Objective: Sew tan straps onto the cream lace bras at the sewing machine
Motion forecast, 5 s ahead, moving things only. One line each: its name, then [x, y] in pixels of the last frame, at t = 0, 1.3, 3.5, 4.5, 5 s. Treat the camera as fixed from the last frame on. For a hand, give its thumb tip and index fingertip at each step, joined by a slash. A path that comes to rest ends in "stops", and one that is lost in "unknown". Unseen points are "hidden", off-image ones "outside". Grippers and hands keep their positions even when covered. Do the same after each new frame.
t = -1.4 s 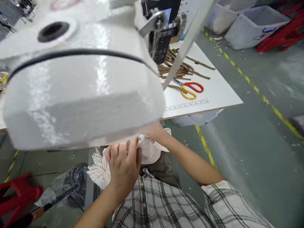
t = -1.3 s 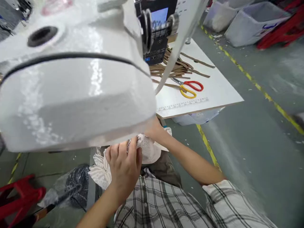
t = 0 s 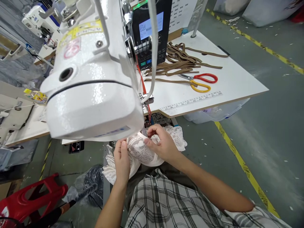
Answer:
cream lace bra: [143, 149] [156, 156] [70, 121] stops
cream lace bra: [176, 137] [176, 137] [154, 154] [181, 175] [212, 199]
tan strap: hidden [134, 172] [87, 111] hidden hidden
tan strap: [168, 81] [168, 81] [168, 81] [168, 81] [178, 72]
left hand: [124, 140]/[130, 141] [128, 192]/[132, 208] [141, 164]/[141, 156] [156, 155]/[155, 160] unknown
right hand: [143, 139]/[147, 134] [166, 164]/[164, 167] unknown

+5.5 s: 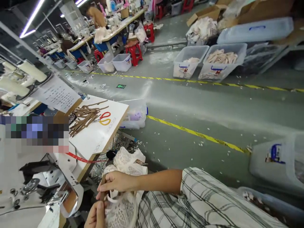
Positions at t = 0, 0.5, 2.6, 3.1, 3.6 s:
cream lace bra: [123, 208] [137, 208] [74, 227] outside [77, 218]
tan strap: [102, 190] [118, 180] hidden hidden hidden
right hand: [99, 191]/[100, 192] [118, 176]/[123, 179] unknown

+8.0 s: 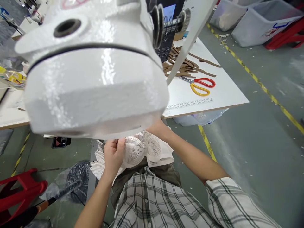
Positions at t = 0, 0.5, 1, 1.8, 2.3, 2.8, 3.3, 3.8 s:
cream lace bra: [143, 150] [141, 150] [146, 153] [147, 165] [144, 197] [142, 193] [143, 179] [138, 180]
tan strap: hidden hidden [170, 187] [159, 194] [142, 164] [141, 162] [140, 162] [135, 164]
left hand: [122, 137]/[123, 139] [123, 137]/[121, 141] [132, 151]/[130, 157] [136, 159]/[140, 163] [148, 178]/[147, 180] [140, 175]/[139, 175] [132, 178]/[130, 178] [115, 169]/[115, 167]

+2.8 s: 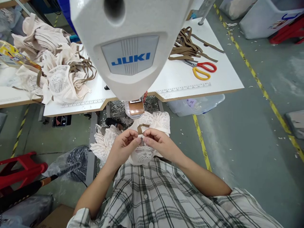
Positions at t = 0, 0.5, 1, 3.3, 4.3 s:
cream lace bra: [142, 152] [141, 146] [137, 147] [151, 139] [145, 133]
tan strap: [142, 129] [139, 133] [135, 133] [148, 124] [148, 106]
left hand: [141, 138]/[139, 140] [133, 141]/[131, 143] [117, 133]/[117, 134] [155, 137]/[145, 145] [140, 127]/[141, 120]
right hand: [143, 138]/[144, 141] [147, 138]/[146, 129] [153, 135]/[155, 134] [150, 126]/[145, 131] [146, 103]/[145, 109]

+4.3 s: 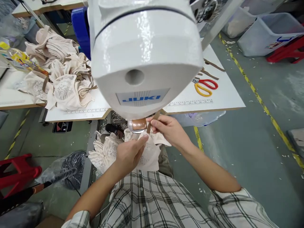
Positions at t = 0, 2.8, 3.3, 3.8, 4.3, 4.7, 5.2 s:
cream lace bra: [147, 152] [148, 137] [148, 137] [147, 136] [148, 146] [163, 166] [173, 152]
left hand: [143, 145]/[144, 137] [140, 125]/[140, 124] [135, 127]/[138, 127] [129, 127]/[130, 126] [136, 132]/[129, 131] [158, 157]/[155, 163] [180, 140]/[177, 146]

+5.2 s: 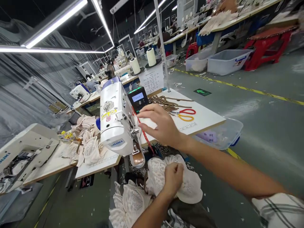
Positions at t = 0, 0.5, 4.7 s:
cream lace bra: [176, 181] [182, 180] [182, 180]
left hand: [179, 168]/[179, 174] [144, 181]/[149, 180] unknown
right hand: [140, 123]/[136, 118] [131, 125]/[130, 127] [125, 128]/[134, 127]

